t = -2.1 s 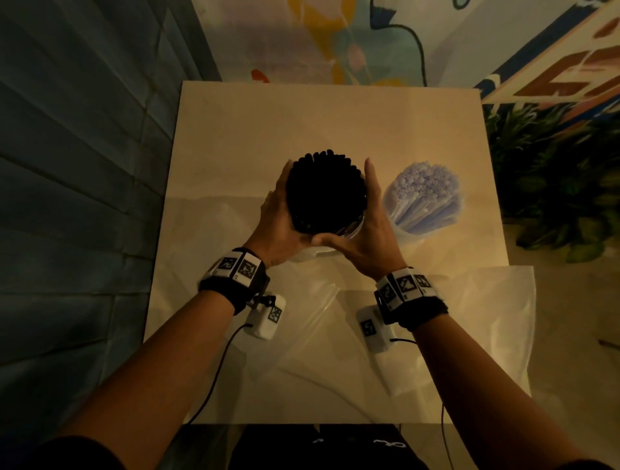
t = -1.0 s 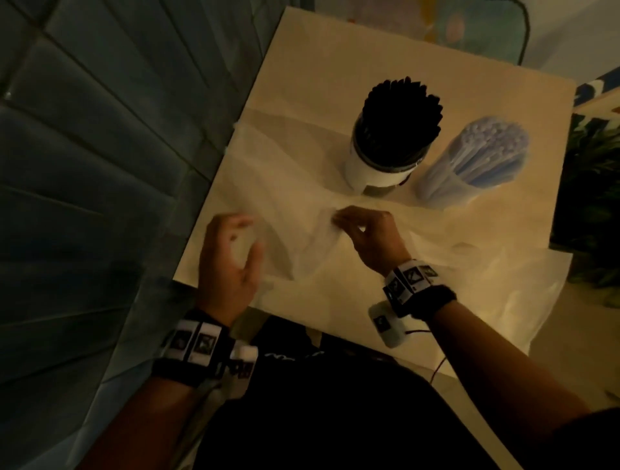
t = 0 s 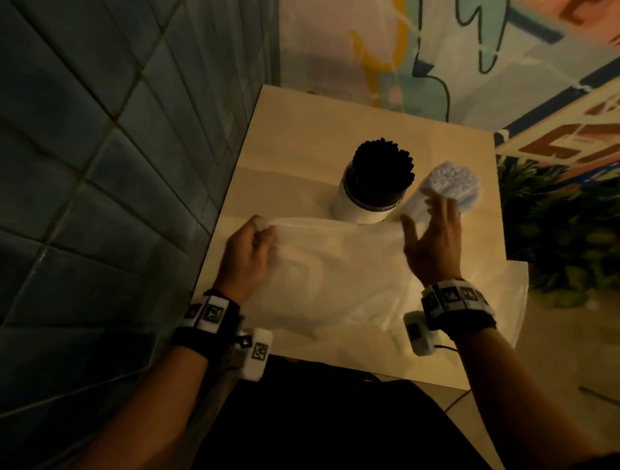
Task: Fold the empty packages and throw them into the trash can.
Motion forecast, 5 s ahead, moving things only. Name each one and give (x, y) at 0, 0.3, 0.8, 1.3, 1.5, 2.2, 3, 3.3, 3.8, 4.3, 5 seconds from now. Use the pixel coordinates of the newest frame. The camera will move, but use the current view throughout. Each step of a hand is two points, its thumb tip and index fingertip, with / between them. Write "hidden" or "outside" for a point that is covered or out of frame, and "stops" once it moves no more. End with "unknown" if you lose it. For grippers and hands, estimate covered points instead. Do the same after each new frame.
empty translucent plastic package: (329, 274) (304, 289) (314, 278) (303, 273) (317, 279) (320, 276) (350, 276) (333, 262) (352, 248) (324, 235) (328, 224)
left hand: (273, 227)/(273, 241) (297, 242)/(291, 247) (257, 284)/(255, 286) (271, 255)/(248, 229) (298, 212)/(294, 219) (244, 225)/(258, 246) (328, 242)/(312, 218) (273, 212)/(278, 228) (326, 201)/(315, 214) (254, 183)/(268, 195) (233, 216)/(231, 215)
right hand: (404, 216)/(417, 196) (308, 236)/(308, 235) (352, 213)/(351, 232) (327, 218)/(328, 245) (306, 240)/(312, 249) (345, 250)/(344, 254) (343, 216)/(353, 230) (370, 223)/(372, 227) (350, 244)/(349, 216) (389, 265)/(384, 269) (371, 227)/(363, 239)

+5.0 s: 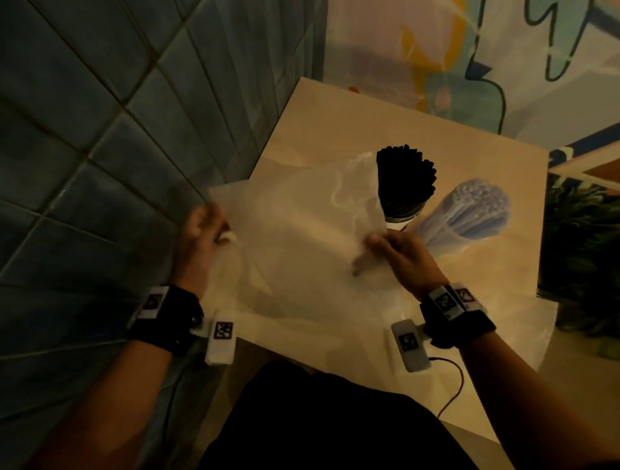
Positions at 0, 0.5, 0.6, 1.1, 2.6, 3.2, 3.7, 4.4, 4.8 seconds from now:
empty translucent plastic package: (305, 233) (294, 298) (287, 293) (285, 279) (293, 276) (293, 276) hidden hidden hidden
empty translucent plastic package: (509, 329) (509, 329) (509, 329) (509, 329) (472, 337) (347, 316) (296, 291) (322, 302) (323, 305)
left hand: (229, 208)/(229, 207) (227, 233)/(213, 237) (223, 230)/(210, 227) (230, 239)/(226, 241) (251, 277)/(242, 258) (317, 276)/(325, 268) (222, 262)/(225, 257) (238, 254)/(245, 259) (228, 257)/(235, 268)
right hand: (371, 238)/(362, 250) (353, 237)/(353, 225) (333, 256)/(332, 237) (360, 233)/(362, 239) (403, 303)/(413, 296) (353, 275)/(364, 263) (382, 254)/(379, 261) (410, 213)/(403, 224) (416, 216)/(408, 226)

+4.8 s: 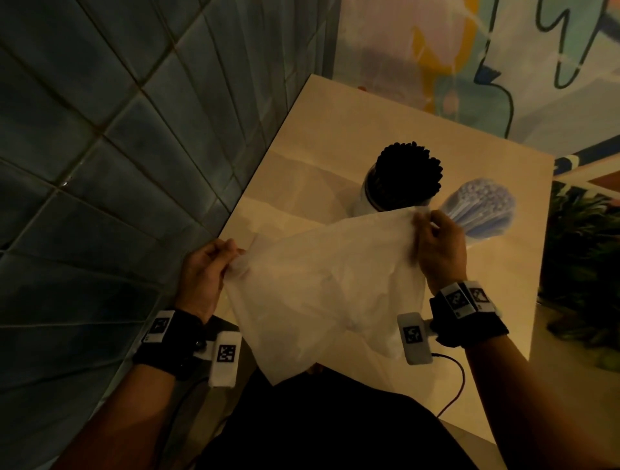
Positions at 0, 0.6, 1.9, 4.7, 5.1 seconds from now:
empty translucent plastic package: (327, 289) (340, 259) (280, 298) (333, 198) (319, 200)
left hand: (233, 244)/(240, 255) (278, 257)/(283, 266) (309, 257)/(304, 263) (285, 193)/(285, 190) unknown
right hand: (422, 211)/(413, 221) (436, 205)/(426, 216) (318, 268)/(311, 269) unknown

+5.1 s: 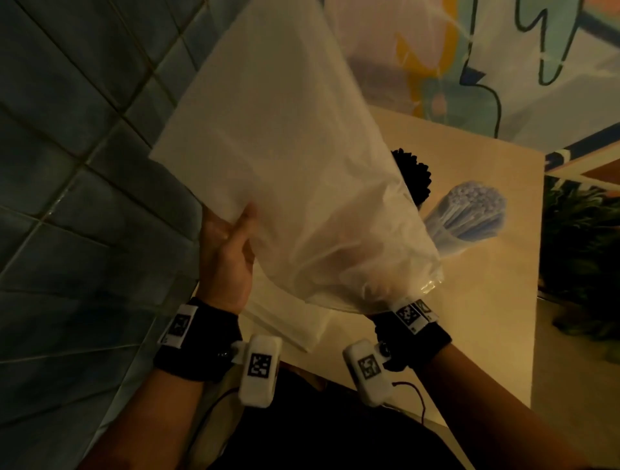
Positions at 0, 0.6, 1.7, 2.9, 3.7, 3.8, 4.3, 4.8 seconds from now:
empty translucent plastic package: (303, 217) (288, 219) (269, 259) (287, 250) (265, 255) (267, 275) (284, 305) (275, 290)

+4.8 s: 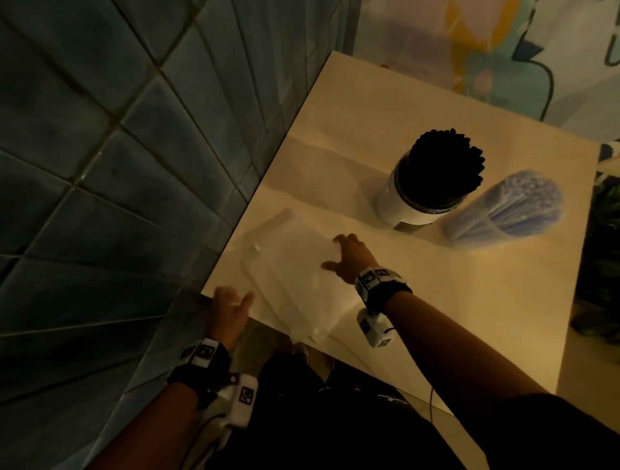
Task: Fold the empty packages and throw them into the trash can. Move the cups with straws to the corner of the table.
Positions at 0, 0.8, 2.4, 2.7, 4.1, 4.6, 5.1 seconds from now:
empty translucent plastic package: (266, 281) (309, 277) (508, 382) (552, 396) (467, 328) (467, 328) hidden
empty translucent plastic package: (300, 271) (328, 274) (511, 383) (559, 399) (467, 328) (467, 328) hidden
left hand: (252, 294)/(239, 294) (306, 279)/(303, 262) (494, 347)/(471, 335) (547, 384)/(546, 351) unknown
right hand: (323, 263)/(334, 242) (349, 271)/(345, 256) (560, 363)/(572, 374) outside/(619, 373) unknown

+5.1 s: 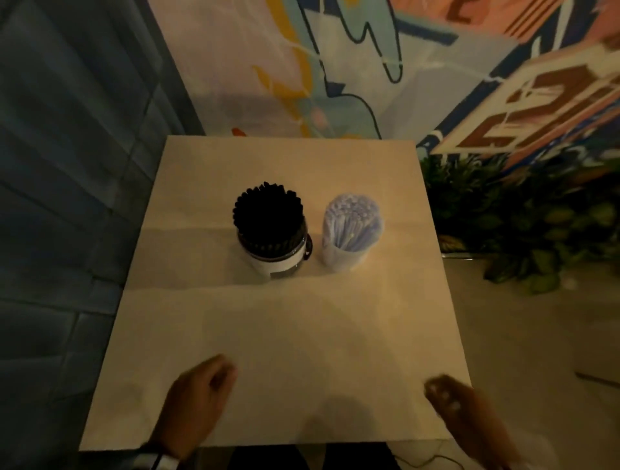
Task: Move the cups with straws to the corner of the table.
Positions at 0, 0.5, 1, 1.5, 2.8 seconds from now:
white-labelled cup of black straws: (272, 231) (272, 231) (221, 206) (165, 148) (158, 104)
clear cup of pale wrapped straws: (351, 231) (351, 231) (323, 195) (244, 144) (215, 106)

